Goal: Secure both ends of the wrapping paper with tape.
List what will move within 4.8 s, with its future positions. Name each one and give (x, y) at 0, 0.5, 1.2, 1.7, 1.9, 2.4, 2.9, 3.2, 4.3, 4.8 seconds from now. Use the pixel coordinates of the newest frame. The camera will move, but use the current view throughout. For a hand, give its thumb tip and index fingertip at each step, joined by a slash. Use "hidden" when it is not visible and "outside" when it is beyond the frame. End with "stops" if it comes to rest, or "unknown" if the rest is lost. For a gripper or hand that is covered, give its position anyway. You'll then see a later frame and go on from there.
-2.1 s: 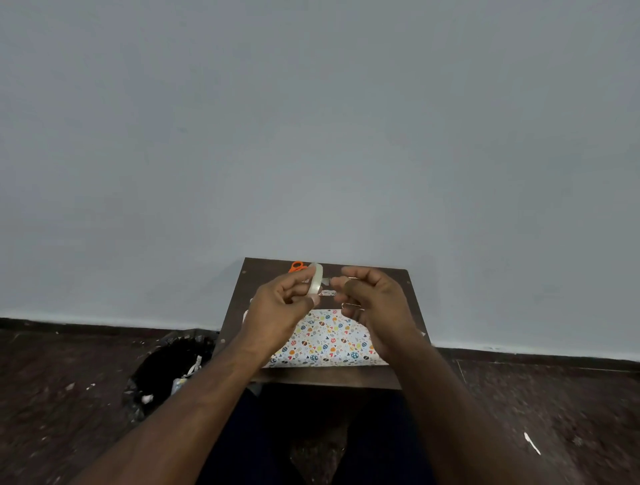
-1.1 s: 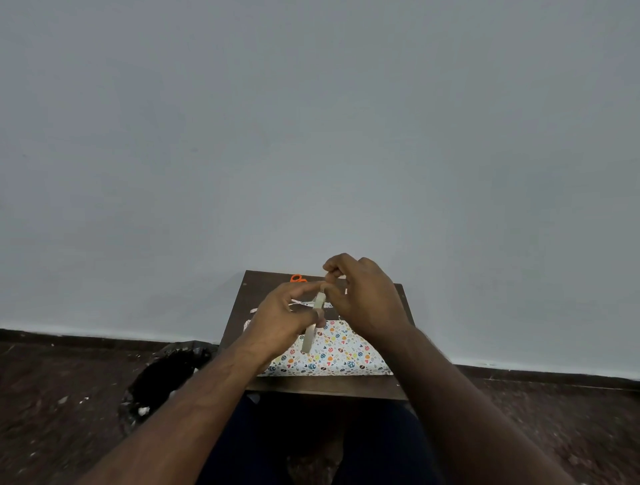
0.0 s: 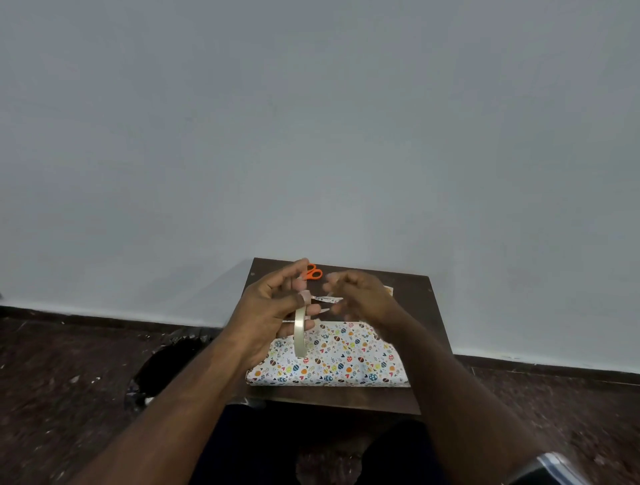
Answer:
roll of clear tape: (301, 328) (291, 318) (289, 319) (286, 320) (285, 325) (286, 332) (286, 331) (288, 332) (302, 316) (299, 317)
orange-handled scissors: (311, 273) (311, 273) (306, 272) (324, 272) (329, 282) (326, 302) (330, 297) (331, 296) (385, 309) (385, 309)
left hand: (309, 296)/(309, 264) (298, 284)/(299, 254) (295, 285)/(297, 256) (294, 285)/(296, 252) (291, 286)/(296, 254) (294, 290)/(304, 258) (296, 289)/(305, 259) (298, 289)/(307, 259) (305, 293)/(290, 253) (310, 295)/(282, 244)
right hand: (328, 284)/(325, 284) (322, 280)/(310, 266) (315, 281)/(308, 264) (332, 289)/(325, 275) (338, 298)/(327, 283) (340, 311)/(327, 295) (347, 305)/(327, 291) (347, 303)/(328, 290) (344, 273)/(342, 267) (312, 274)/(303, 255)

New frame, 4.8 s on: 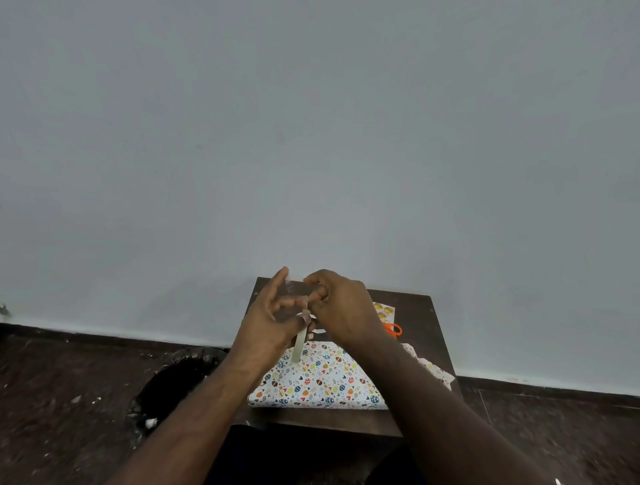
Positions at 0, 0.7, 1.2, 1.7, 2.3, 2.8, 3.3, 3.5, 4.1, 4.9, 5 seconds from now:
roll of clear tape: (301, 338) (296, 315) (302, 304) (311, 296) (314, 302) stops
gift box in patterned wrapping paper: (335, 378) (335, 378) (335, 378) (335, 378) (335, 378) (354, 378) (364, 326) (379, 305) (366, 328) (369, 341) (368, 342)
piece of clear tape: (285, 286) (268, 297) (267, 297) (274, 313) (304, 301) hidden hidden hidden hidden hidden hidden
left hand: (312, 316)/(285, 266) (297, 309)/(268, 286) (294, 306)/(268, 287) (276, 333)/(277, 305) (307, 329)/(315, 291) (354, 386)/(340, 311) (374, 361)/(352, 281) (388, 348)/(347, 261) (358, 260)/(352, 230) (360, 260)/(370, 246) (360, 261)/(369, 247)
right hand: (314, 295)/(305, 276) (306, 310)/(309, 297) (312, 326)/(306, 315) (325, 313)/(317, 301) (309, 302)/(310, 294) (393, 336)/(395, 330) (467, 315)/(515, 316) (436, 282)/(490, 273) (387, 270)/(436, 204) (401, 259)/(449, 189) (403, 260)/(449, 188)

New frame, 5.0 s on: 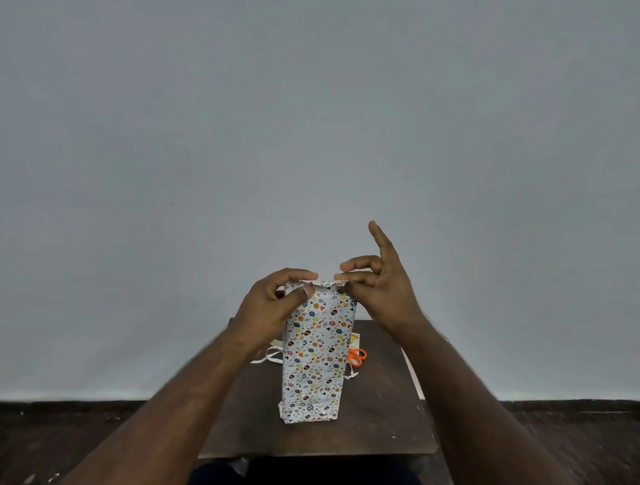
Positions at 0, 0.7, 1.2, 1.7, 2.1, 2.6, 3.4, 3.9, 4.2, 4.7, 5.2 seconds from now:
piece of clear tape: hidden hidden hidden hidden (330, 316) (323, 312) (324, 302) (323, 304) (323, 305) hidden hidden
left hand: (309, 287)/(315, 275) (301, 282)/(311, 276) (314, 292)/(307, 281) stops
right hand: (345, 283)/(370, 225) (324, 287)/(362, 234) (323, 293)/(365, 241) (324, 294)/(369, 244) (330, 324)/(343, 313) (321, 318)/(333, 310) (324, 304)/(335, 309) (322, 304)/(336, 312) (321, 303)/(337, 314) (323, 318)/(335, 329) (322, 296)/(338, 315)

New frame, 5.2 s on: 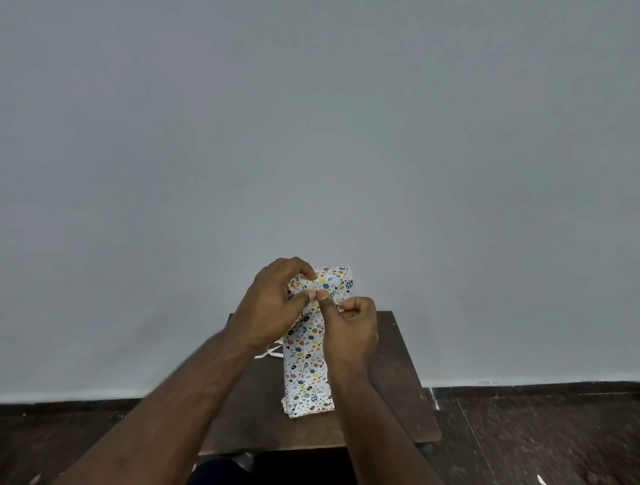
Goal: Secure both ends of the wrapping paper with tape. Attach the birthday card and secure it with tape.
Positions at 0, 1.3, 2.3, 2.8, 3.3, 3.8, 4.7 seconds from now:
gift box in patterned wrapping paper: (310, 342) (318, 338) (321, 391) stops
birthday card with gold balloons: (349, 335) (349, 335) (349, 335) (349, 335) (349, 335) (344, 336) (329, 389)
left hand: (313, 289)/(315, 276) (247, 318)/(242, 322) (256, 389)/(254, 374) (258, 375)/(253, 367) (322, 383)/(314, 356) (323, 384)/(314, 357) (307, 394)/(304, 369)
right hand: (323, 289)/(340, 307) (384, 329)/(378, 320) (389, 378)/(389, 382) (396, 374)/(394, 388) (359, 334)/(356, 319) (347, 326)/(346, 321) (346, 383)/(349, 366)

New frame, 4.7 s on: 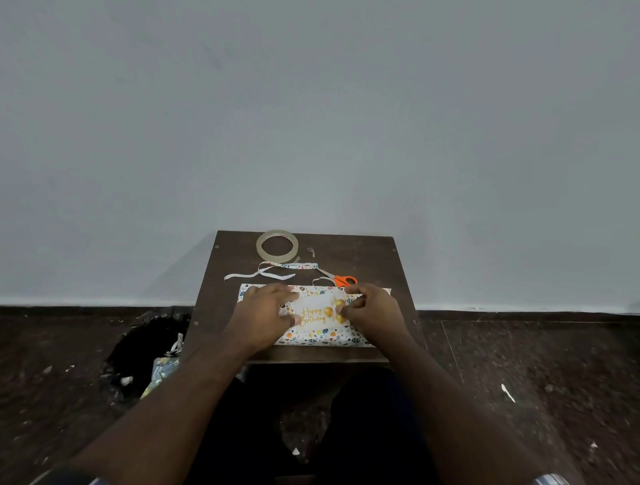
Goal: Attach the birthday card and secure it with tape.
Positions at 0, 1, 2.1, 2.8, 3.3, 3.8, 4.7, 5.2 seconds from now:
roll of clear tape: (277, 246) (277, 246) (277, 246) (277, 246) (276, 244) (281, 241) (279, 273) (277, 296)
left hand: (298, 316)/(296, 291) (287, 313)/(289, 287) (288, 319)/(289, 296) (279, 281)/(284, 281) (273, 261)/(279, 257) (279, 229)/(269, 219) (290, 269)/(292, 233) (300, 275)/(284, 235)
right hand: (340, 308)/(344, 291) (331, 322)/(331, 293) (336, 322)/(333, 296) (320, 258)/(314, 258) (296, 254)/(286, 249) (290, 257)/(284, 254) (301, 238)/(292, 227) (312, 247)/(314, 237)

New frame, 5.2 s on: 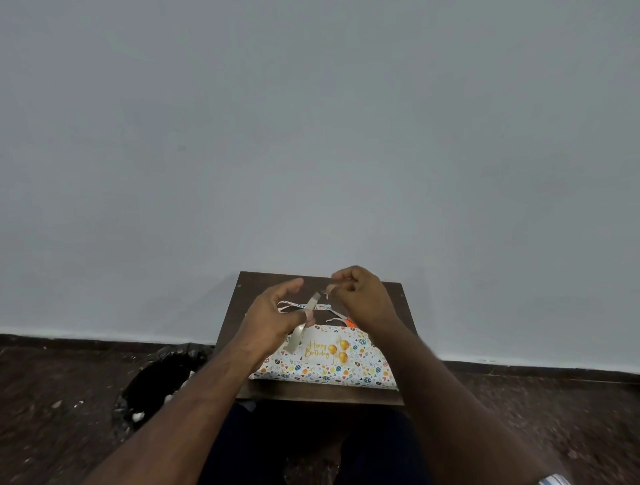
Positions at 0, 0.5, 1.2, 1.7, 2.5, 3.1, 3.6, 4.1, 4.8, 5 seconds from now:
orange-handled scissors: (349, 322) (349, 322) (349, 322) (349, 322) (355, 308) (347, 303) (333, 309) (332, 305) (357, 310) (363, 314)
left hand: (321, 311)/(308, 275) (312, 306)/(311, 281) (311, 291)/(318, 289) (311, 296)/(313, 277) (307, 303)/(312, 280) (305, 305)/(310, 281) (299, 304)/(308, 279) (301, 304)/(307, 279) (294, 302)/(299, 276) (292, 300)/(290, 273)
right hand: (331, 287)/(333, 278) (320, 289)/(316, 276) (297, 325)/(304, 289) (331, 301)/(333, 288) (360, 311)/(361, 318) (359, 318)/(350, 304) (351, 315)/(334, 302) (345, 311)/(329, 299) (371, 314)/(358, 307) (368, 317)/(367, 315)

